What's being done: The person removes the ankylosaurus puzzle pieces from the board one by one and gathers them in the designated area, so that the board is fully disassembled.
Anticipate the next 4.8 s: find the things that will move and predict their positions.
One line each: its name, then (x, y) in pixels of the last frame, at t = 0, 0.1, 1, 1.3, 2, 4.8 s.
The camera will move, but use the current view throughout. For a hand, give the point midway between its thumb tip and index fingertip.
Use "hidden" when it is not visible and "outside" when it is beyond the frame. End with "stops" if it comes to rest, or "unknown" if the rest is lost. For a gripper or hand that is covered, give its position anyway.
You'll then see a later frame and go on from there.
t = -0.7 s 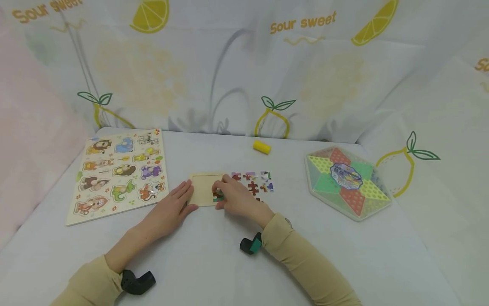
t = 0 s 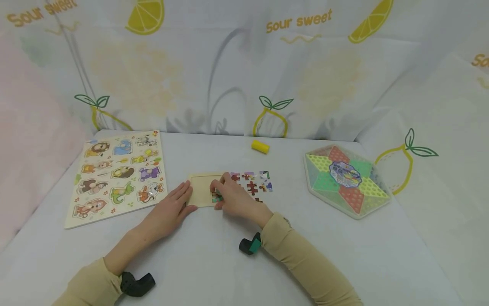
green and red jigsaw corner piece: (217, 196) (216, 196) (216, 197) (216, 194) hidden (271, 202)
right hand: (208, 202) (208, 202) (208, 201) (207, 199) (242, 189) (267, 198)

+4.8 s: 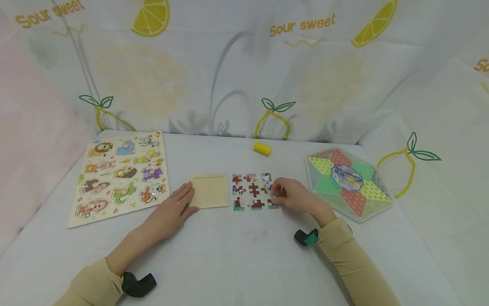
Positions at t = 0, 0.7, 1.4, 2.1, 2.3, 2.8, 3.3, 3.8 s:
right hand: (268, 199) (269, 201) (270, 202) (271, 205) (271, 205) (270, 205) (271, 196) (287, 173)

